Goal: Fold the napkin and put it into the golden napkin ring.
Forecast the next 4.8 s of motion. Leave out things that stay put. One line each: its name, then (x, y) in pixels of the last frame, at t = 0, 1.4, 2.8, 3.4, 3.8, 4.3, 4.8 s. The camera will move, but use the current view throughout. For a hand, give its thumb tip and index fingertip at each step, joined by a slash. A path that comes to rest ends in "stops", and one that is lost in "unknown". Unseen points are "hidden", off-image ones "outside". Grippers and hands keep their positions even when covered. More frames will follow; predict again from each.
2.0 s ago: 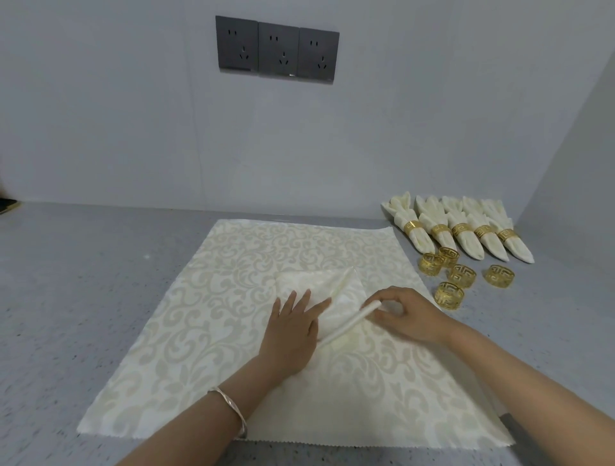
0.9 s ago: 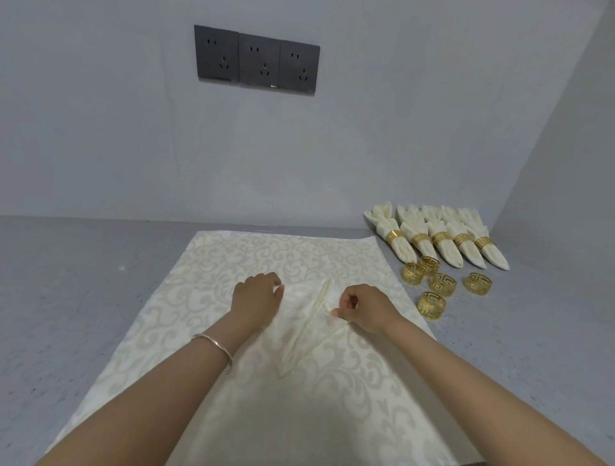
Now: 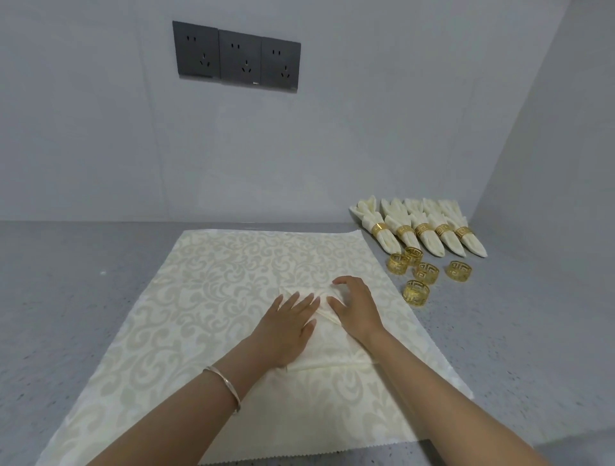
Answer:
cream patterned napkin: (322, 336) (323, 333) (317, 320) (330, 287) (330, 337) (331, 338) (325, 331)
left hand: (313, 317)/(318, 293) (303, 362)/(315, 333) (308, 311)/(324, 299) (299, 275)/(297, 240) (320, 357)/(324, 304) (323, 353)/(330, 315) (314, 337)/(311, 329)
right hand: (329, 297)/(332, 283) (354, 363)/(355, 345) (340, 338)/(329, 312) (335, 291)/(333, 295) (319, 335)/(317, 340) (340, 335)/(337, 314) (346, 351)/(344, 351)

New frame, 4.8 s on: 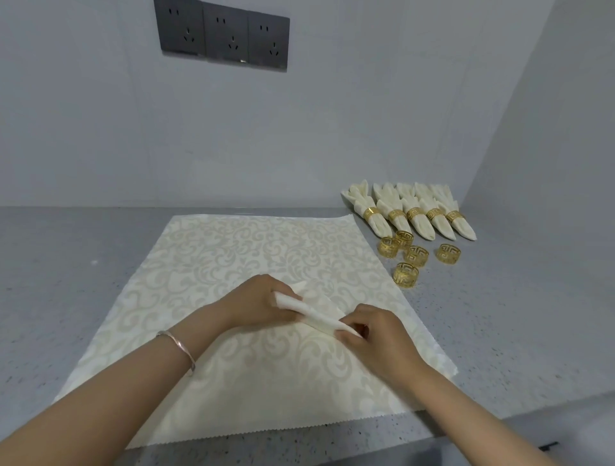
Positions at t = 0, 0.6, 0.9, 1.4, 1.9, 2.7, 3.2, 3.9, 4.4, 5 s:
cream patterned napkin: (315, 312) (322, 308) (328, 319) (351, 302) (358, 279) (336, 270) (337, 291) (343, 292) (348, 288) (349, 264)
golden napkin ring: (406, 275) (406, 275) (406, 275) (406, 275) (409, 272) (395, 278) (354, 297) (338, 287) (346, 285) (350, 271)
left hand: (304, 317)/(302, 310) (309, 293)/(304, 267) (306, 299)/(325, 285) (345, 299)/(345, 294) (353, 275)/(348, 271) (330, 266)/(323, 263) (330, 288)/(335, 279) (343, 304)/(344, 280) (332, 286)/(324, 224) (348, 243)/(328, 239)
right hand: (336, 330)/(334, 331) (333, 324)/(346, 312) (329, 322)/(349, 314) (364, 294)/(358, 304) (398, 277)/(407, 257) (391, 274)/(391, 268) (371, 297)/(370, 288) (379, 301)/(387, 297) (360, 301)/(368, 291) (346, 264)/(353, 264)

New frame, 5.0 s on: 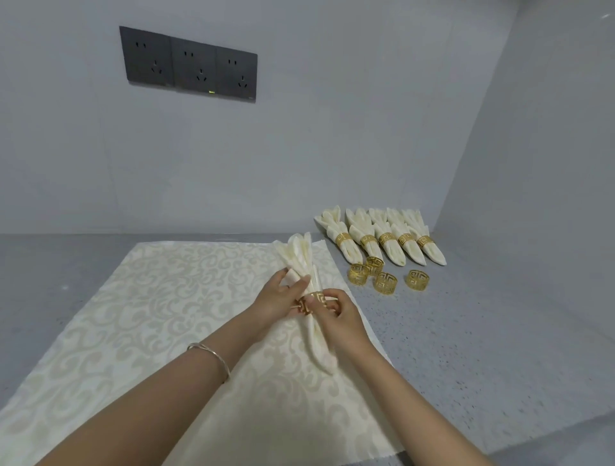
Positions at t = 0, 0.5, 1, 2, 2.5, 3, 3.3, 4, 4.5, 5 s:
cream patterned napkin: (309, 296) (354, 284) (426, 265) (455, 271) (458, 264) stops
golden napkin ring: (311, 303) (365, 295) (455, 278) (463, 277) stops
cream patterned napkin: (219, 322) (219, 322) (219, 322) (219, 322) (219, 322) (219, 322) (219, 322) (246, 318) (257, 352) (252, 336)
left hand: (309, 274)/(293, 268) (351, 266)/(344, 270) (418, 251)/(405, 250) (406, 291)/(386, 268) (292, 364)/(280, 320) outside/(235, 401) outside/(235, 421) (145, 405)/(109, 426) (141, 371)/(110, 379) (154, 285)/(148, 288)
right hand: (307, 295)/(316, 295) (384, 288)/(378, 295) (439, 279)/(461, 272) (441, 267)/(455, 255) (317, 358)/(314, 346) outside/(270, 433) (280, 465)/(273, 446) (311, 389)/(349, 401) (312, 355)/(319, 363) (296, 285)/(301, 288)

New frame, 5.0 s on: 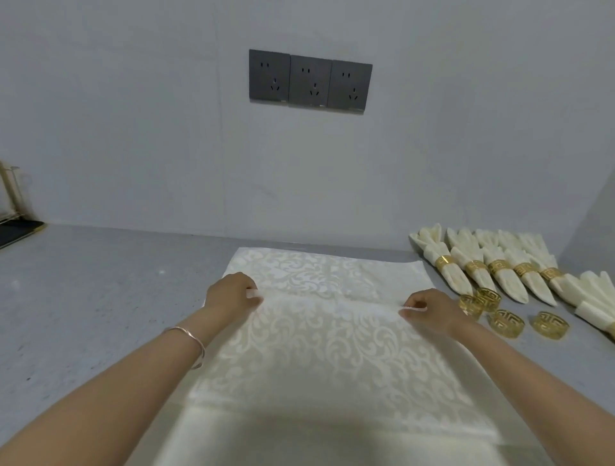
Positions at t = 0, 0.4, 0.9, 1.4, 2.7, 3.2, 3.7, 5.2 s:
cream patterned napkin: (332, 351) (331, 356) (328, 342) (329, 332) (326, 333) (335, 339) (343, 332) (344, 349)
left hand: (260, 293)/(254, 295) (253, 288)/(250, 291) (288, 303)/(283, 277) (316, 355)/(310, 323) (247, 347)/(235, 316) (247, 351)/(234, 313) (223, 321)/(193, 295) (263, 352)/(255, 321)
right hand: (399, 312)/(406, 317) (392, 303)/(398, 310) (378, 307)/(379, 293) (328, 355)/(324, 327) (342, 329)/(349, 307) (278, 297)/(304, 279) (226, 290)/(229, 292) (292, 345)/(281, 332)

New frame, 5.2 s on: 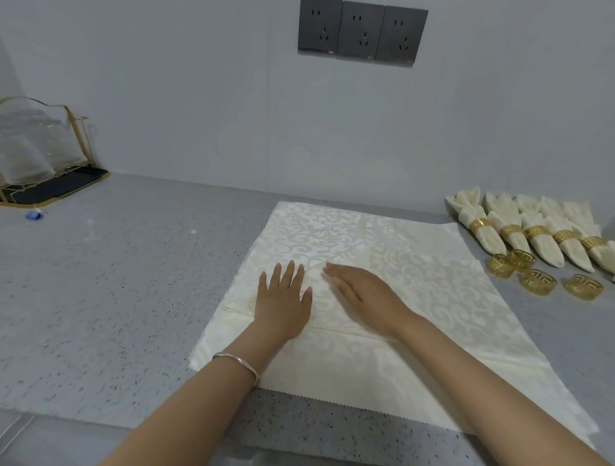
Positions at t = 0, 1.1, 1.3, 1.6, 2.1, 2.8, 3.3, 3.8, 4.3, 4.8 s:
cream patterned napkin: (370, 303) (369, 296) (375, 297) (378, 296) (380, 296) (374, 299) (371, 299) (372, 299) stops
left hand: (307, 285)/(299, 260) (348, 293)/(335, 258) (378, 300)/(357, 268) (381, 304)/(358, 267) (376, 301)/(357, 268) (374, 298)/(374, 272) (378, 304)/(376, 276) (378, 304)/(375, 276) (369, 301)/(360, 274) (387, 322)/(372, 286)
right hand: (335, 278)/(323, 269) (412, 259)/(417, 241) (416, 266)/(427, 250) (412, 263)/(432, 250) (475, 257)/(472, 254) (385, 330)/(377, 321) (396, 273)/(390, 256) (436, 307)/(431, 282) (445, 331)/(432, 302) (417, 350)/(408, 305)

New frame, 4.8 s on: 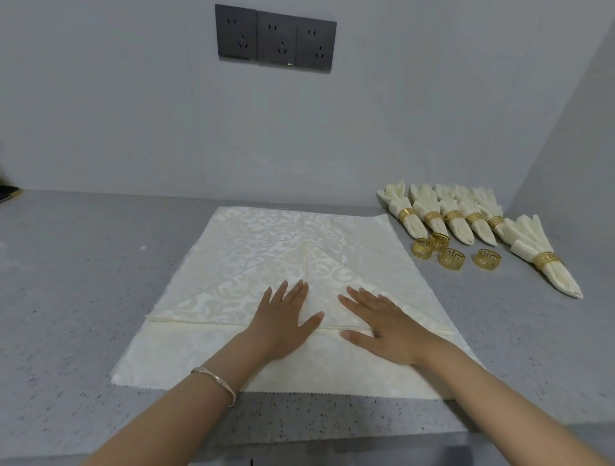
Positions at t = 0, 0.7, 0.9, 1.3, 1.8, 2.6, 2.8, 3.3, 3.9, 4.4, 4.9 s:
cream patterned napkin: (307, 291) (306, 286) (307, 281) (296, 278) (295, 278) (295, 281) (295, 282) (290, 284) (299, 298) (320, 280) (318, 285)
left hand: (319, 311)/(305, 279) (312, 314)/(313, 310) (328, 317)/(313, 318) (319, 295)/(307, 310) (322, 304)/(320, 270) (316, 304)/(316, 276) (315, 304)/(315, 275) (297, 275)/(307, 266) (251, 317)/(273, 297) (280, 279)/(257, 279) (281, 254)/(281, 256)
right hand: (344, 332)/(337, 293) (414, 295)/(408, 291) (385, 243)/(397, 250) (316, 242)/(321, 237) (317, 237)/(320, 232) (347, 300)/(341, 275) (354, 293)/(351, 271) (296, 318)/(287, 312) (330, 331)/(339, 321) (341, 285)/(350, 289) (354, 267)/(354, 265)

